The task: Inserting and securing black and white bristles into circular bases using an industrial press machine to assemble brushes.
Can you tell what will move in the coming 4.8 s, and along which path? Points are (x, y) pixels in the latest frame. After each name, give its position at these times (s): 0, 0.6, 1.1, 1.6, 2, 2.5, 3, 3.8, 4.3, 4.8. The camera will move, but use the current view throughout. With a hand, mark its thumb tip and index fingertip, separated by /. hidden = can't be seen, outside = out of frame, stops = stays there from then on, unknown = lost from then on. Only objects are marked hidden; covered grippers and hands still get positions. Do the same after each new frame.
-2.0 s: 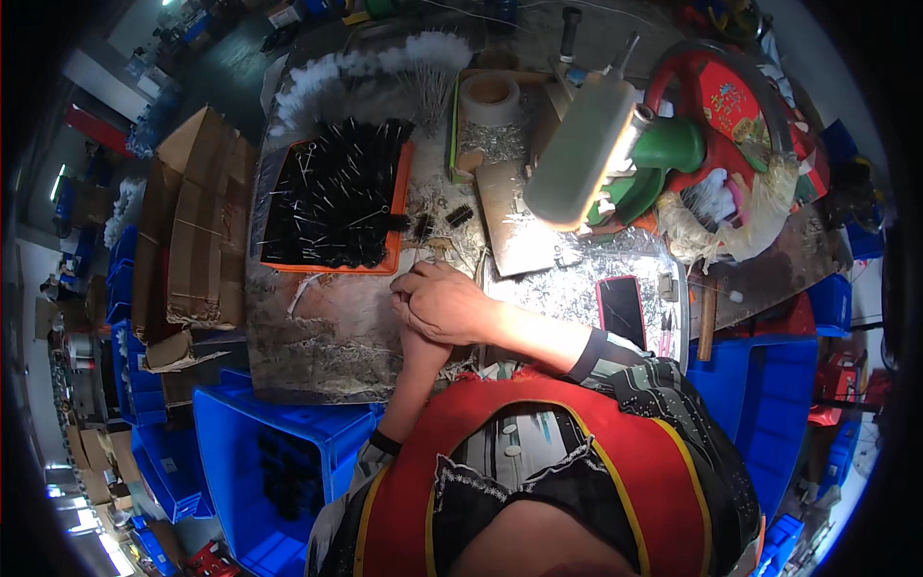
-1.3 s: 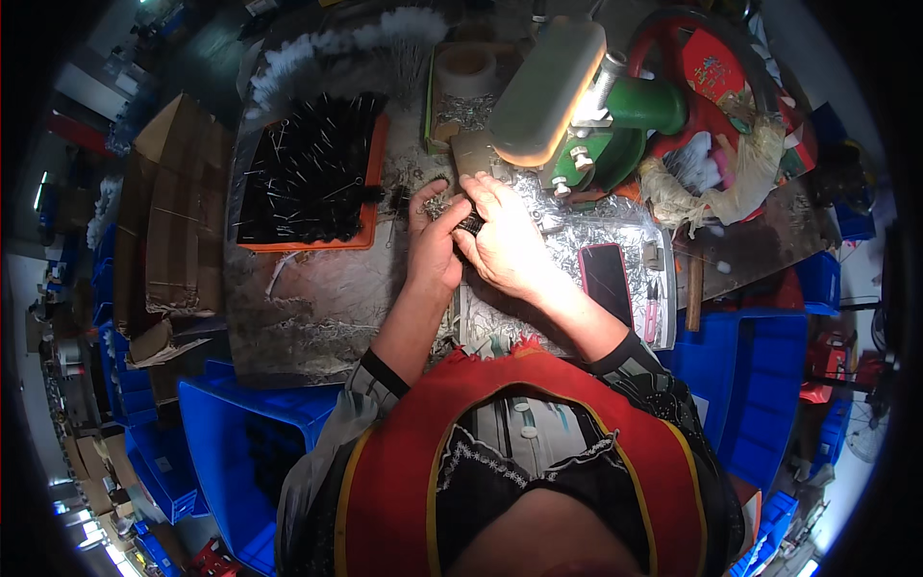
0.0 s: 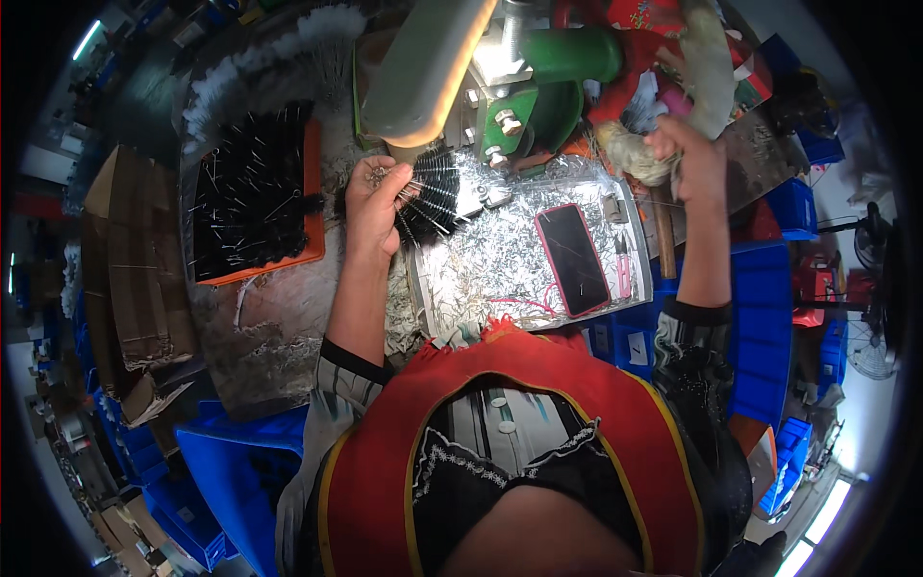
bunch of black wire-stem brushes: (423, 195) (428, 190) (430, 184) (422, 190) (421, 180) (420, 176) (416, 182) (423, 186) (428, 178) (421, 174)
left hand: (408, 169)/(394, 162) (411, 164)/(394, 160) (413, 155)/(395, 155) (405, 167)/(387, 161) (400, 154)/(382, 150) (400, 153)/(380, 150) (395, 156)/(375, 155) (409, 161)/(385, 162) (413, 150)/(389, 156) (397, 155)/(377, 163)
right hand: (665, 114)/(662, 118) (659, 123)/(657, 128) (688, 47)/(701, 72) (671, 107)/(670, 123) (683, 78)/(684, 97) (668, 109)/(668, 112) (659, 119)/(660, 118) (671, 106)/(678, 130) (683, 83)/(689, 101) (665, 105)/(667, 122)

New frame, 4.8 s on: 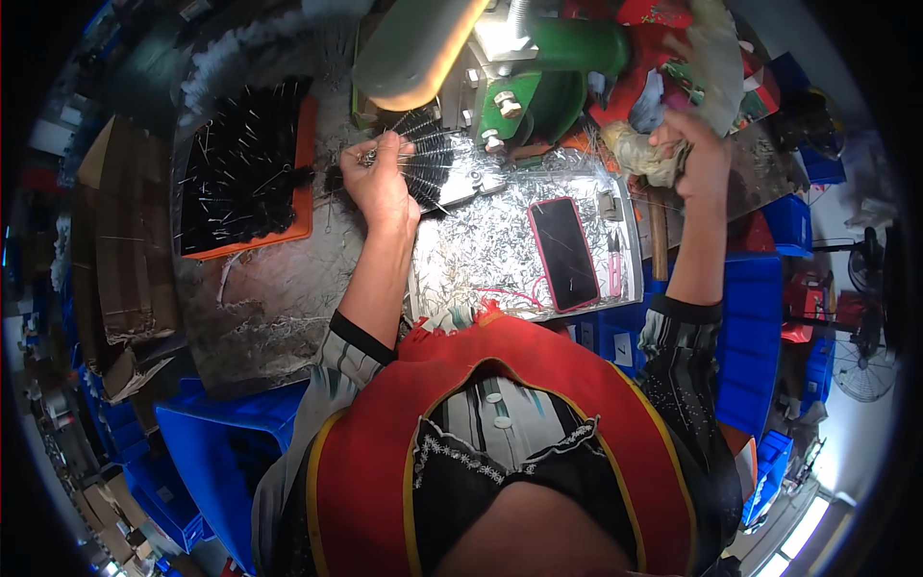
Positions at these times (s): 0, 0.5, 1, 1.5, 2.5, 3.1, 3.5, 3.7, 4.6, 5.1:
bunch of black wire-stem brushes: (417, 156) (426, 150) (415, 156) (422, 149) (417, 153) (406, 146) (411, 148) (407, 138) (403, 132) (411, 125)
left hand: (394, 135)/(373, 141) (401, 125)/(377, 130) (403, 135)/(375, 136) (412, 123)/(383, 131) (396, 127)/(379, 131) (389, 128)/(372, 131) (400, 122)/(381, 126) (393, 120)/(377, 122) (397, 119)/(379, 120) (396, 110)/(379, 112)
right hand: (672, 107)/(672, 124) (657, 126)/(655, 124) (675, 114)/(674, 136) (698, 76)/(698, 99) (692, 92)/(692, 110) (676, 107)/(674, 116) (671, 121)/(668, 127) (654, 128)/(653, 131) (668, 116)/(666, 121) (696, 84)/(695, 105)

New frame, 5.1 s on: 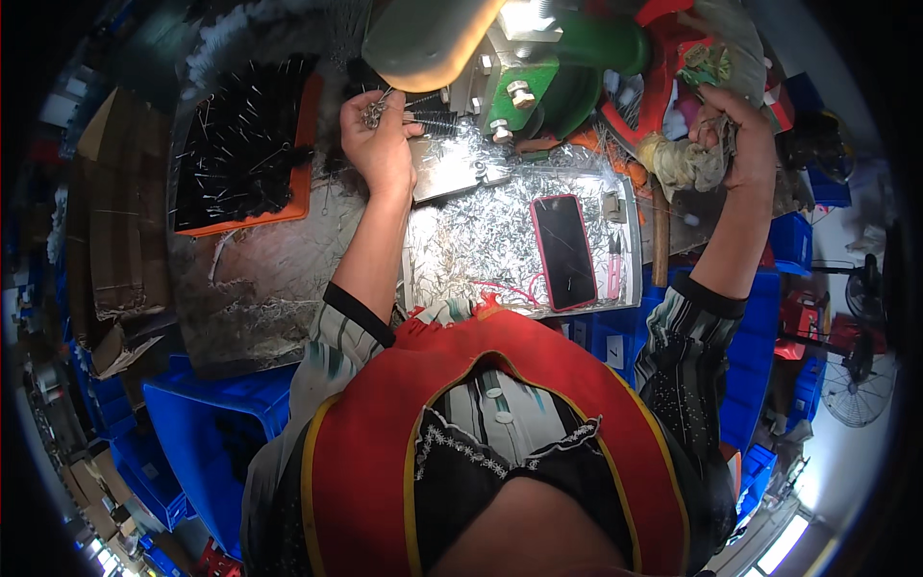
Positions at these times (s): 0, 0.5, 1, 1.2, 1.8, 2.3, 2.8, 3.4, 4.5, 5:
bunch of black wire-stem brushes: (412, 111) (416, 102) (399, 109) (407, 99) (353, 155) (240, 451) stops
red cloth-wrapped press handwheel: (682, 79) (688, 81) (676, 71) (685, 76) (670, 63) stops
pair of small black brushes: hidden hidden hidden hidden hidden (340, 157) (345, 161) (159, 376) hidden hidden
left hand: (399, 95)/(381, 96) (403, 94)/(389, 94) (388, 98)/(373, 101) (388, 94)/(373, 99) (339, 167)/(322, 168) (220, 448)/(193, 452) (236, 336)/(220, 322) (306, 340)/(295, 328) (268, 101)/(288, 100) (229, 135)/(256, 110)
right hand: (710, 90)/(706, 110) (696, 105)/(693, 126) (693, 112)/(691, 129) (709, 83)/(713, 112) (655, 141)/(650, 134) (453, 185)/(459, 181) (369, 179)/(371, 179) (196, 390)/(200, 364) (261, 199)/(294, 184) (260, 205)/(291, 191)

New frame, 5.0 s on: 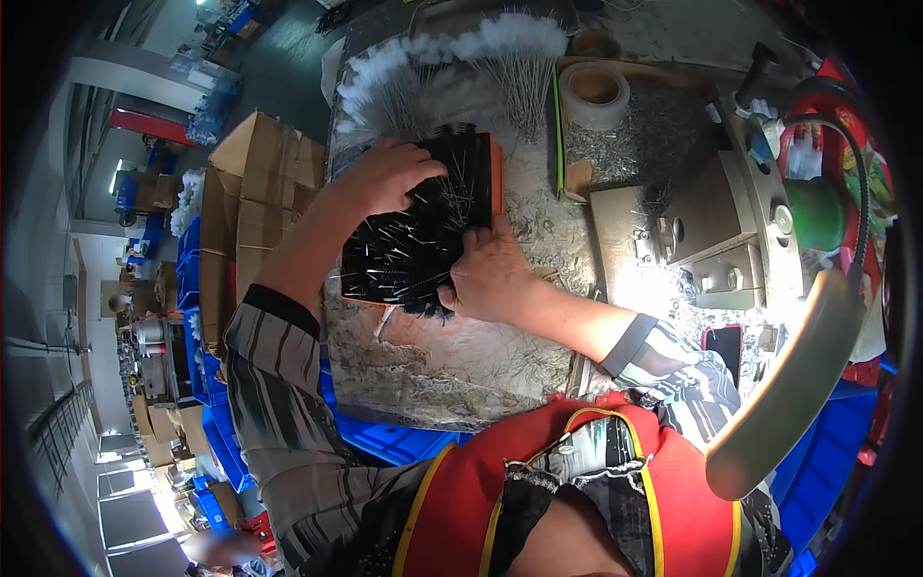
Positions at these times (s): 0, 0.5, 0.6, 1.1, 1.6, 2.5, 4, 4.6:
bunch of black wire-stem brushes: hidden hidden hidden (391, 177) (332, 177) (542, 354) (528, 329) (542, 323)
left hand: (410, 194)/(441, 172) (418, 180)/(445, 169) (408, 185)/(434, 170) (398, 203)/(419, 178) (348, 161)/(355, 127) (542, 318)/(530, 296) (534, 314)/(526, 297) (542, 307)/(534, 289)
right hand: (450, 288)/(482, 274) (465, 289)/(472, 260) (464, 289)/(471, 261) (465, 289)/(471, 263) (462, 291)/(475, 264) (548, 317)/(551, 307) (576, 296)/(595, 300) (581, 328)/(576, 312)

